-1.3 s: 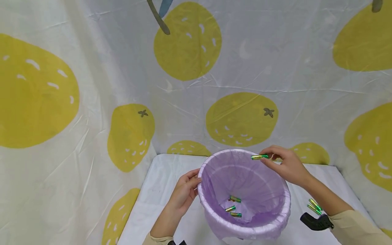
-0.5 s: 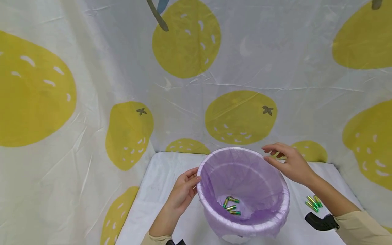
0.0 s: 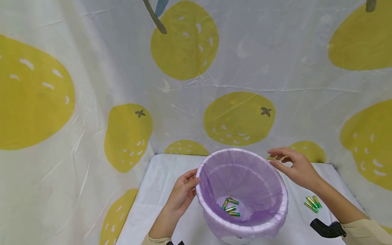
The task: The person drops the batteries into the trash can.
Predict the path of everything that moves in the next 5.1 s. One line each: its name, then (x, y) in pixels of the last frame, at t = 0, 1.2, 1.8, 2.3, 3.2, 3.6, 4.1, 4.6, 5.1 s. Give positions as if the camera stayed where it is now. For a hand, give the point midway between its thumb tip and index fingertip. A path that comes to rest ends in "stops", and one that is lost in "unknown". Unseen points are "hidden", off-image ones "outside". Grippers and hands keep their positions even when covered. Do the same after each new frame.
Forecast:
right hand: (275, 160) (297, 167) (310, 176) (313, 184) (320, 204) (318, 209) stops

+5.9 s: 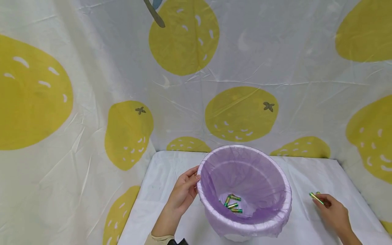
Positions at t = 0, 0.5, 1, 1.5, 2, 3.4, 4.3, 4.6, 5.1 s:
green and gold battery: (317, 199) (313, 191) (307, 181) (306, 175) (300, 167) (253, 150) (222, 197) stops
right hand: (321, 199) (315, 191) (309, 182) (309, 174) (305, 168) (257, 153) (254, 151) (260, 152) (274, 152)

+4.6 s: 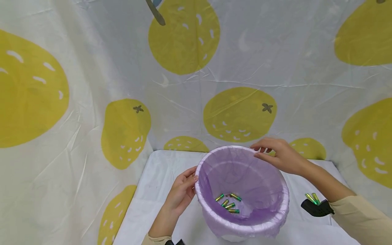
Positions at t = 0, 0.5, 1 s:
right hand: (259, 153) (272, 154) (283, 157)

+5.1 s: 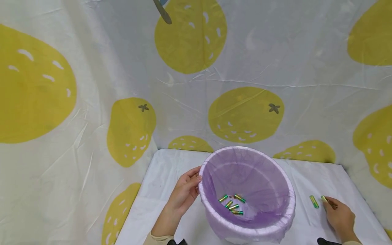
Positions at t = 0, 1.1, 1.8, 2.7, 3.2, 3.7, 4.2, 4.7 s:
green and gold battery: (326, 201) (330, 194) (322, 182) (309, 165) (295, 159) (287, 156) (266, 152) (249, 152)
right hand: (333, 203) (333, 194) (323, 182) (310, 167) (297, 162) (288, 159) (267, 155) (252, 152)

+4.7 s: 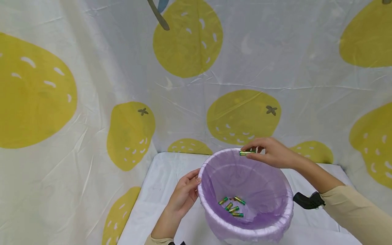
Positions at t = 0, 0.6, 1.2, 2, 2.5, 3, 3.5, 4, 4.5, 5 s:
green and gold battery: (247, 153) (232, 204) stops
right hand: (250, 154) (263, 155) (275, 159) (295, 163) (301, 167) (309, 171) (312, 175) (315, 183) (317, 193) (317, 204)

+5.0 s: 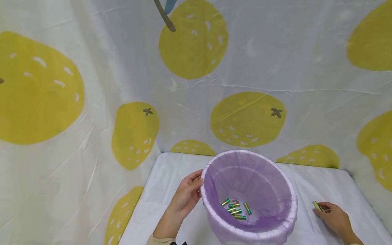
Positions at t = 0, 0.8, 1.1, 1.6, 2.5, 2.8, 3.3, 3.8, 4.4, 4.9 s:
green and gold battery: (318, 207) (319, 205) (322, 206) (327, 204) (326, 195) (324, 189) (317, 181) (309, 173) (297, 163) (279, 162)
right hand: (321, 209) (325, 207) (326, 207) (330, 204) (327, 194) (323, 189) (317, 182) (310, 174) (297, 166) (281, 165)

